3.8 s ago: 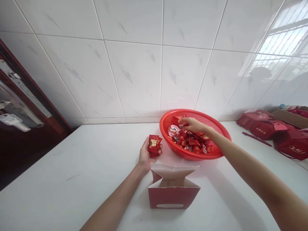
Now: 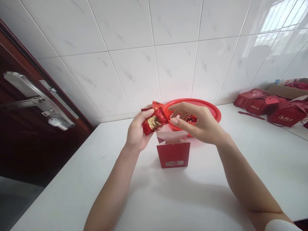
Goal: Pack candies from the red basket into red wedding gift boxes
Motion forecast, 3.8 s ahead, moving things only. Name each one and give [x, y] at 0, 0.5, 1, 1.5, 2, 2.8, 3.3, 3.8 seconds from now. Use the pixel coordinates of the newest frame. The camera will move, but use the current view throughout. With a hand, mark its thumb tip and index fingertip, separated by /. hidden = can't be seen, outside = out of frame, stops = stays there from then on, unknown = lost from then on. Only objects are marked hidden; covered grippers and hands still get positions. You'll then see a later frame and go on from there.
red candy packet with gold label: [153, 123] [165, 134] [177, 125] [173, 135] [174, 139] hidden hidden hidden
bunch of red wrapped candies: [159, 108] [156, 122] [152, 117] [153, 127] [157, 133] stops
left hand: [154, 110]/[155, 110] [167, 119]/[167, 114] [159, 113]/[161, 110] [158, 124]/[162, 129] [161, 133]/[169, 138] [162, 132]/[164, 141] [163, 132]/[168, 135] [172, 133]/[172, 117]
right hand: [171, 121]/[169, 116] [168, 126]/[166, 120] [185, 122]/[178, 117] [184, 131]/[178, 135] [185, 134]/[180, 140] [180, 138]/[180, 146] [178, 136]/[181, 143] [173, 131]/[171, 135]

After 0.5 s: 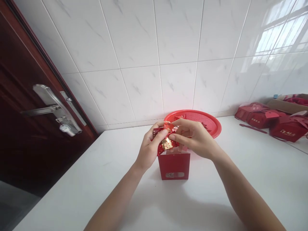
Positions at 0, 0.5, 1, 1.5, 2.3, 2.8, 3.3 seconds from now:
red candy packet with gold label: [167, 143] [178, 135] [174, 145] [175, 149] hidden hidden hidden
bunch of red wrapped candies: [159, 132] [156, 127] [156, 137] [159, 142] stops
left hand: [169, 130]/[169, 125] [162, 124]/[164, 121] [160, 134]/[164, 138] [163, 142]/[170, 147] [164, 141]/[166, 150] [165, 141]/[170, 145] [173, 143]/[174, 127]
right hand: [169, 136]/[168, 131] [185, 132]/[179, 128] [185, 141]/[179, 145] [186, 144]/[181, 150] [181, 148]/[181, 156] [179, 146]/[182, 153] [174, 141]/[172, 145]

